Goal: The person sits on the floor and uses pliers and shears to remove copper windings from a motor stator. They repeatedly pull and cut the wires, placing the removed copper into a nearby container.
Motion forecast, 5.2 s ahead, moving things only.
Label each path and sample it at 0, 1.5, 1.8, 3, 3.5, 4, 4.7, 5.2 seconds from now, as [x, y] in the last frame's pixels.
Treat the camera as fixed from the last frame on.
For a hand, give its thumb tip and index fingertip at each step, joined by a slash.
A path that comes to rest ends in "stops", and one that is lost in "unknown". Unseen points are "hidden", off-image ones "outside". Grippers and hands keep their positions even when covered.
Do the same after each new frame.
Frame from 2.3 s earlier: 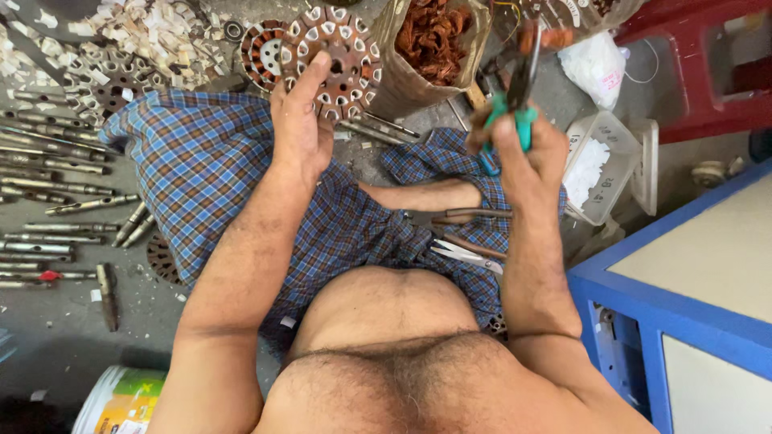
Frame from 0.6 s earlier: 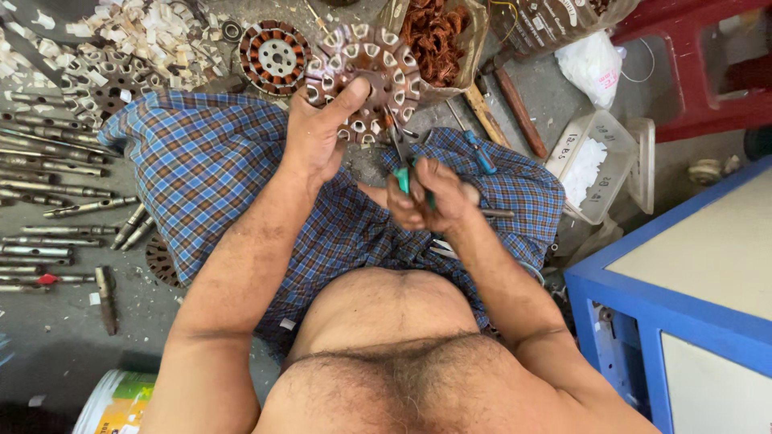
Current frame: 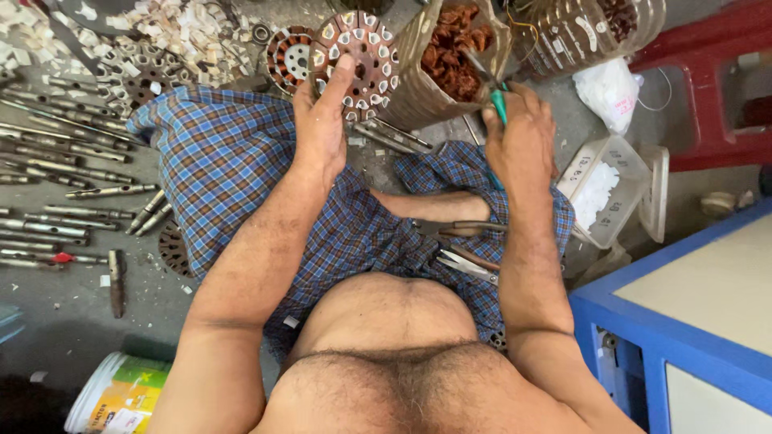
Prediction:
stripped brown stator core: [353, 65] [176, 41] stops
stator with copper windings: [293, 60] [293, 60] [315, 68] [423, 88] [387, 85] [401, 81] [427, 107] [435, 117]
teal-handled pliers: [493, 92] [434, 170] [453, 145] [451, 133] [471, 148] stops
right hand: [490, 109]/[494, 94] [431, 187]/[454, 190] [437, 167]/[454, 160] [418, 172]/[429, 156] [446, 230]/[462, 218] [447, 249]/[459, 234] [437, 175]/[457, 143] [431, 138]/[437, 122]

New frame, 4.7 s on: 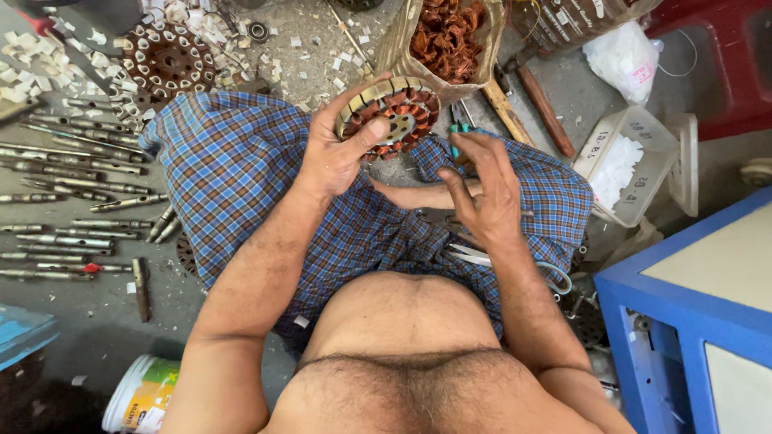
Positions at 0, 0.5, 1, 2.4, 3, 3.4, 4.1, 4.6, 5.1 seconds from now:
stator with copper windings: [388, 117] [395, 131] [398, 136] [336, 80] [349, 81] [349, 89] [338, 81] [353, 84] [356, 90]
long brown metal shears: [458, 222] [458, 222] [458, 222] [475, 192] [394, 178] [401, 175] [393, 182] [405, 195] [395, 191]
left hand: [383, 125]/[384, 79] [409, 150]/[410, 109] [392, 125]/[390, 101] [347, 103]/[329, 64] [360, 115]/[343, 80] [367, 122]/[339, 67] [348, 101]/[330, 74] [358, 106]/[344, 64] [364, 113]/[338, 64]
right hand: [437, 172]/[454, 137] [427, 134]/[428, 119] [421, 147]/[440, 113] [476, 218]/[479, 205] [419, 197]/[367, 180] [426, 194]/[375, 187] [385, 201]/[385, 224] [421, 216]/[392, 233] [419, 217]/[373, 209]

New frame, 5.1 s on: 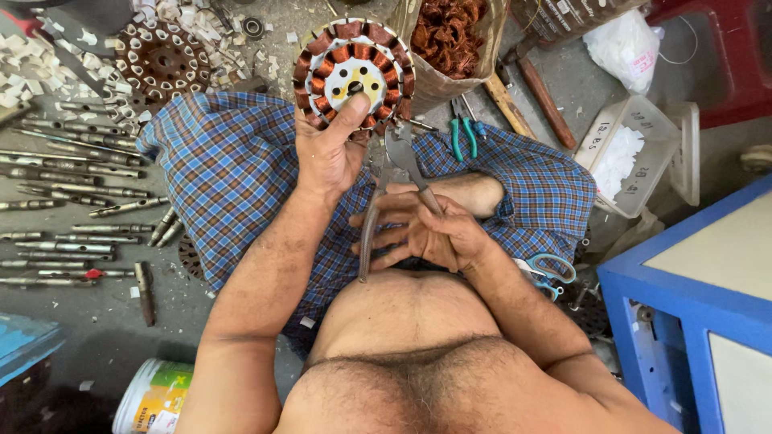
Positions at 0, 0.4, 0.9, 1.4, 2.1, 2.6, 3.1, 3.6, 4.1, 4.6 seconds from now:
stator with copper windings: [353, 80] [361, 85] [356, 78] [364, 75] [350, 80] [358, 82] [373, 93] [378, 103] [385, 115] [386, 125]
long brown metal shears: [396, 181] [405, 172] [406, 172] [405, 174] [439, 193] [430, 207] [397, 193] stops
left hand: [362, 103]/[335, 54] [369, 109]/[341, 59] [362, 100]/[336, 54] [366, 95]/[332, 52] [349, 87]/[328, 54] [353, 93]/[326, 65] [375, 105]/[347, 82] [374, 107]/[351, 77] [353, 96]/[356, 90] [352, 101]/[343, 97]
right hand: [421, 207]/[374, 201] [433, 196]/[380, 192] [410, 194]/[403, 215] [413, 191]/[405, 211] [457, 210]/[431, 226] [415, 206]/[423, 207] [409, 148]/[426, 113] [430, 128]/[433, 128] [419, 129]/[418, 113] [407, 152]/[404, 135]

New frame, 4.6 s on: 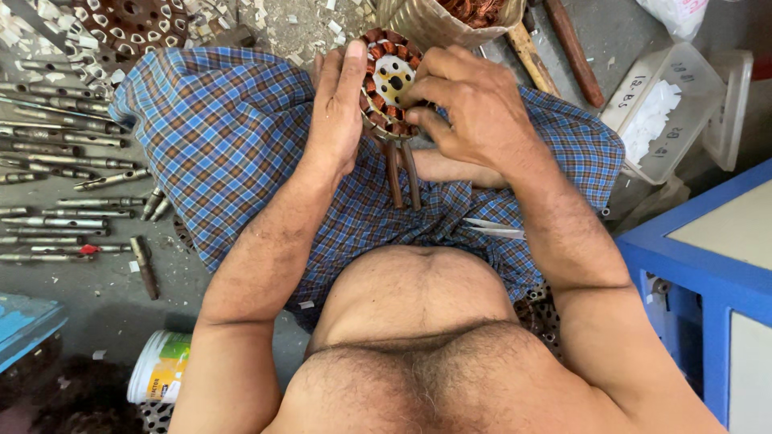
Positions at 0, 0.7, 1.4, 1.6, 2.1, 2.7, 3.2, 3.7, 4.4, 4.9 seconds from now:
stator with copper windings: [388, 84] [382, 73] [386, 64] [386, 63] [382, 64] [375, 54] [410, 89] [393, 99] [409, 122] [418, 140]
long brown metal shears: [401, 169] [401, 169] [401, 169] [401, 169] [401, 169] [401, 169] [404, 170] [480, 156] [485, 192] [499, 198]
left hand: [348, 55]/[340, 48] [370, 60]/[358, 41] [378, 69]/[356, 33] [374, 68]/[358, 34] [371, 68]/[355, 33] [354, 58]/[352, 16] [389, 103]/[391, 44] [380, 100]/[400, 52] [387, 142]/[407, 88] [401, 168]/[426, 121]
right hand: [412, 118]/[410, 99] [428, 125]/[433, 86] [446, 95]/[441, 79] [462, 99]/[463, 86] [429, 138]/[431, 108] [439, 134]/[458, 125] [398, 192]/[409, 165] [459, 208]/[458, 186] [515, 228]/[457, 199] [533, 218]/[473, 210]

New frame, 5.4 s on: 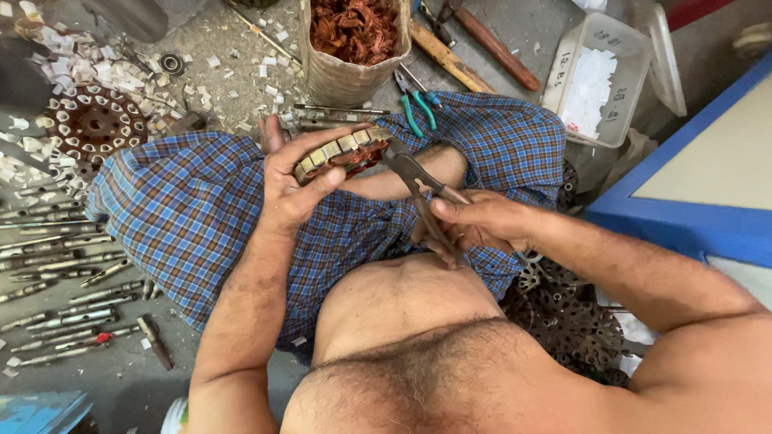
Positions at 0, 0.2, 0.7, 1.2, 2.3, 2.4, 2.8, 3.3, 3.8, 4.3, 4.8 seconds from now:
stator with copper windings: [344, 153] [339, 138] [331, 138] [344, 149] [322, 135] [323, 134] [333, 133] [342, 148] [344, 147] [331, 125] [341, 128]
long brown metal shears: [425, 190] [407, 173] [396, 187] [414, 184] [387, 169] [392, 165] [392, 190] [404, 181] [409, 181] [387, 160] [385, 177]
left hand: [342, 174]/[341, 132] [339, 157]/[333, 115] [331, 153]/[325, 109] [354, 164]/[350, 128] [339, 147]/[330, 112] [340, 146]/[330, 112] [346, 144]/[340, 110] [357, 160]/[356, 122] [359, 156]/[352, 120] [348, 136]/[325, 109] [351, 139]/[336, 114]
right hand: [439, 209]/[427, 226] [399, 205]/[413, 209] [421, 214]/[391, 199] [449, 205]/[420, 195] [392, 190]/[406, 188] [397, 185]/[407, 185] [426, 218]/[398, 193] [438, 202]/[413, 186] [428, 200]/[425, 205] [400, 180]/[404, 183] [411, 204]/[390, 179]

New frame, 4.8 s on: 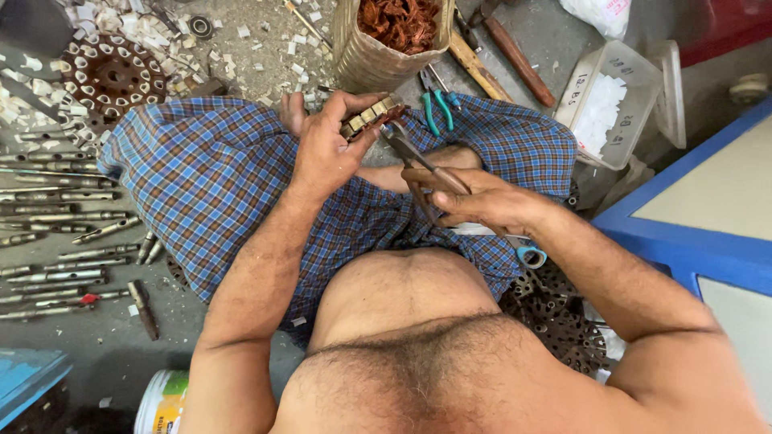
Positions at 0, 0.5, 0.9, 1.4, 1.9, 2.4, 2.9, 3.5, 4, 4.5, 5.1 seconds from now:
stator with copper windings: [373, 117] [374, 123] [376, 126] [373, 116] [358, 109] [364, 116] [376, 124] [370, 107] [367, 110] [376, 121] [371, 111]
long brown metal shears: [420, 169] [429, 161] [430, 159] [432, 162] [418, 151] [421, 173] [428, 169] [408, 157] [405, 172] [411, 167] [425, 158]
left hand: [381, 129]/[370, 102] [381, 136]/[372, 110] [381, 139]/[376, 112] [387, 133]/[380, 94] [379, 123]/[367, 91] [384, 128]/[377, 96] [383, 136]/[386, 106] [381, 124]/[376, 91] [376, 120]/[355, 98] [363, 133]/[362, 104] [380, 122]/[370, 87]
right hand: [434, 201]/[411, 174] [441, 197]/[426, 179] [442, 197]/[427, 174] [435, 194]/[427, 201] [422, 173]/[420, 181] [444, 199]/[414, 178] [448, 188]/[425, 173] [397, 186]/[409, 188] [423, 198]/[402, 181] [425, 193]/[406, 169] [430, 186]/[419, 196]

